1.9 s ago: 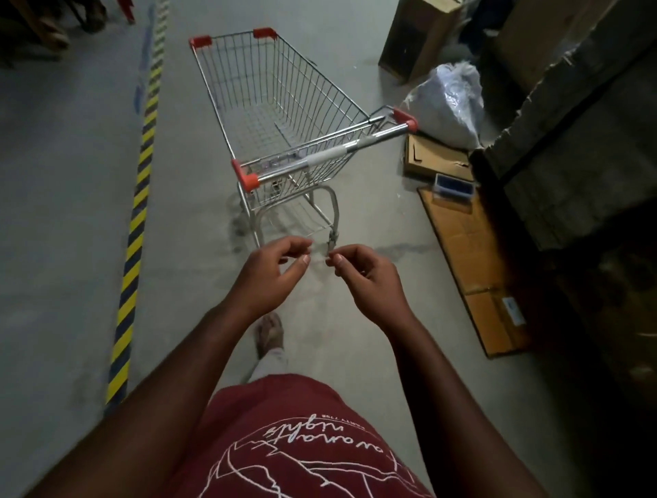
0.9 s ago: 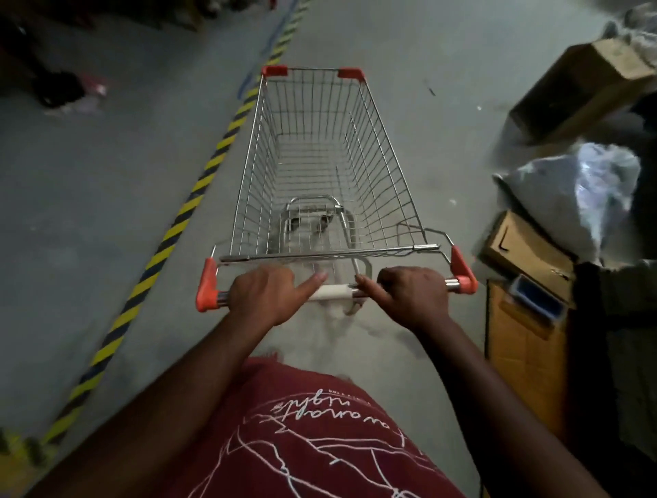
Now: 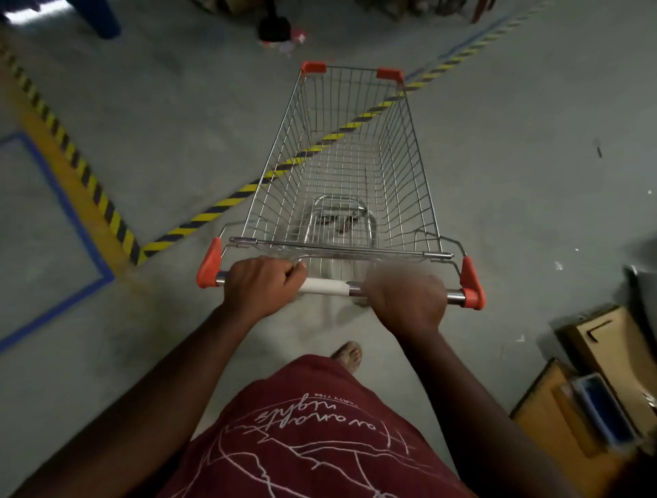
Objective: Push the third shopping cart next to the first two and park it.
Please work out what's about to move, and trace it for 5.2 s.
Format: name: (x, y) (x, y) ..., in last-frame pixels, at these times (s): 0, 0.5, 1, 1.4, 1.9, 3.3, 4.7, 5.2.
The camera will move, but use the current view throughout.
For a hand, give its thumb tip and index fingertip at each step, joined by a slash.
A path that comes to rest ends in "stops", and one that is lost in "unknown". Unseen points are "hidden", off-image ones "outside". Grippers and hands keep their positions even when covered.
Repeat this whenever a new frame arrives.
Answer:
metal shopping cart with two red front corners: (341, 175) (125, 303) outside outside outside hidden hidden hidden
left hand: (302, 265)/(284, 273) (153, 394)/(141, 414) outside outside outside outside outside outside
right hand: (375, 270)/(391, 295) (249, 359)/(277, 379) (106, 451)/(154, 447) outside outside outside outside outside

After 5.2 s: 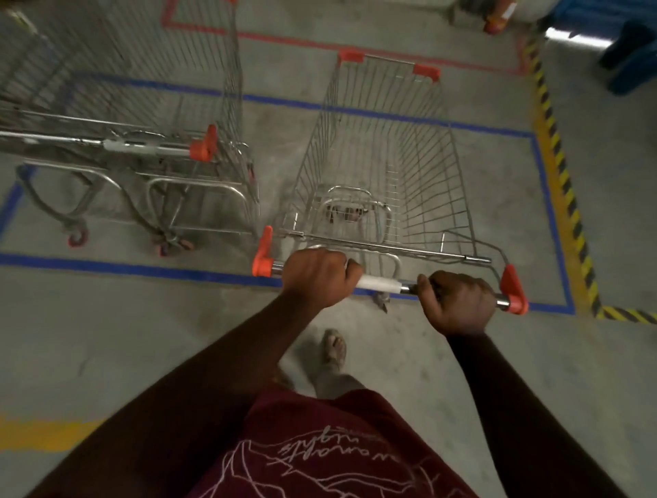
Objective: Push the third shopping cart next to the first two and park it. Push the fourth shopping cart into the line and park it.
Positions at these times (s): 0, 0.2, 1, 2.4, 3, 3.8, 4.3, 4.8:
metal shopping cart with two red front corners: (378, 169) (374, 154) (356, 118) (345, 109) (338, 106) (336, 107) (342, 141) (342, 141)
left hand: (342, 263)/(325, 275) (334, 241)/(320, 251) (330, 162)/(313, 180) (233, 139)/(234, 129) (228, 144)/(231, 134) (239, 156)/(240, 134) (194, 215)/(201, 207) outside
right hand: (425, 272)/(441, 295) (415, 248)/(429, 269) (399, 173)/(412, 191) (345, 151)/(356, 172) (342, 152)/(353, 171) (328, 154)/(330, 150) (252, 176)/(245, 175) outside

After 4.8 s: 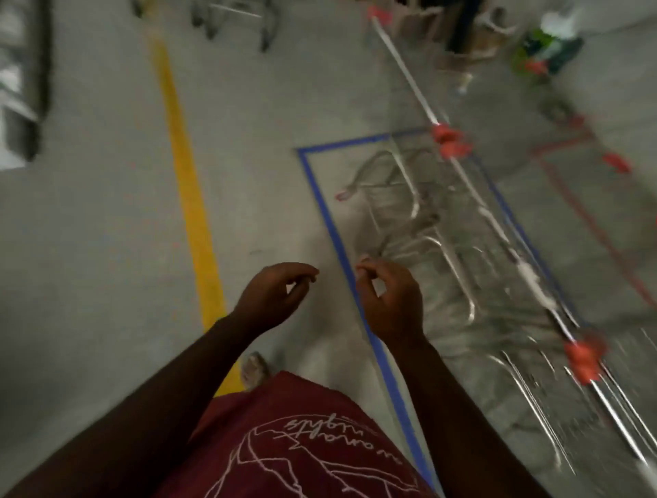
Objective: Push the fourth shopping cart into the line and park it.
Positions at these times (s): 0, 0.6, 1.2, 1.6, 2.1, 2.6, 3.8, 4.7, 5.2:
left hand: (306, 277)/(315, 273) (168, 137)/(177, 136) outside outside outside outside outside outside outside
right hand: (366, 270)/(360, 265) (220, 118)/(213, 115) outside outside outside outside outside outside outside

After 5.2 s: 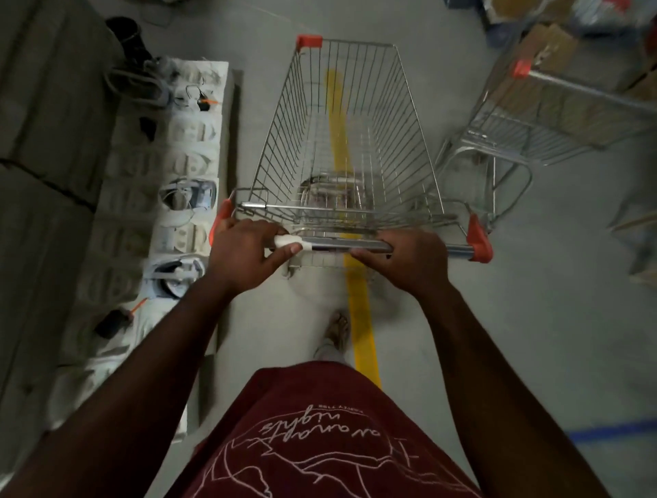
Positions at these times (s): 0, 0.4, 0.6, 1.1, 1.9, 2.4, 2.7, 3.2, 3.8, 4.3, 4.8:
metal shopping cart with one red front corner: (347, 149) (365, 291) (399, 388) outside outside hidden hidden hidden hidden hidden hidden
left hand: (296, 242)/(281, 238) (306, 405)/(281, 386) outside/(284, 483) outside outside outside outside unknown
right hand: (355, 247)/(388, 257) (374, 415)/(412, 413) outside outside outside outside unknown

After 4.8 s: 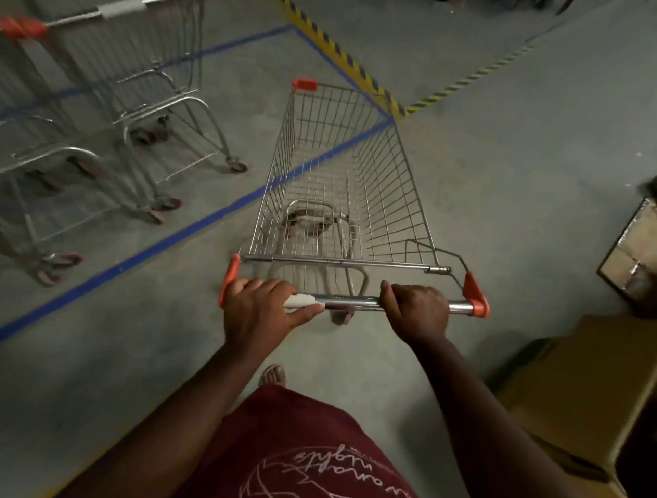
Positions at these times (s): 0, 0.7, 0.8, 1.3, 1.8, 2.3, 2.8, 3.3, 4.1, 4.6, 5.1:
metal shopping cart with one red front corner: (334, 190) (345, 92) (343, 83) (327, 35) (305, 9) outside outside outside outside outside outside
left hand: (318, 298)/(285, 297) (377, 123)/(353, 124) (379, 109)/(356, 112) (371, 40)/(349, 49) outside/(329, 8) outside outside outside outside outside outside
right hand: (388, 279)/(394, 301) (416, 111)/(421, 132) (416, 96)/(422, 118) (399, 29)/(407, 50) outside/(383, 7) outside outside outside outside outside outside

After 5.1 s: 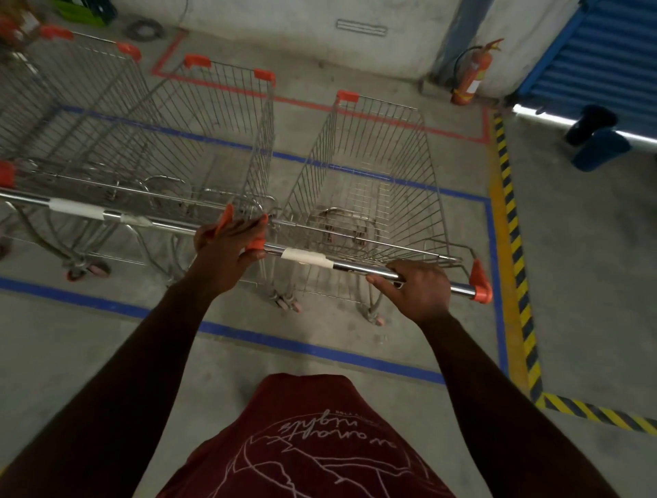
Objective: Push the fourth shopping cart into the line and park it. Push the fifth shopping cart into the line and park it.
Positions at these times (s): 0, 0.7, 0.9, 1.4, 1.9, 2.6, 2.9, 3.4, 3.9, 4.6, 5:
left hand: (264, 252)/(264, 217) (264, 254)/(266, 221) (259, 258)/(261, 232) (253, 334)/(247, 310) outside/(23, 490) outside outside outside unknown
right hand: (373, 271)/(396, 278) (374, 269)/(388, 271) (390, 270)/(399, 250) (332, 322)/(328, 303) (27, 490)/(23, 478) outside outside outside unknown

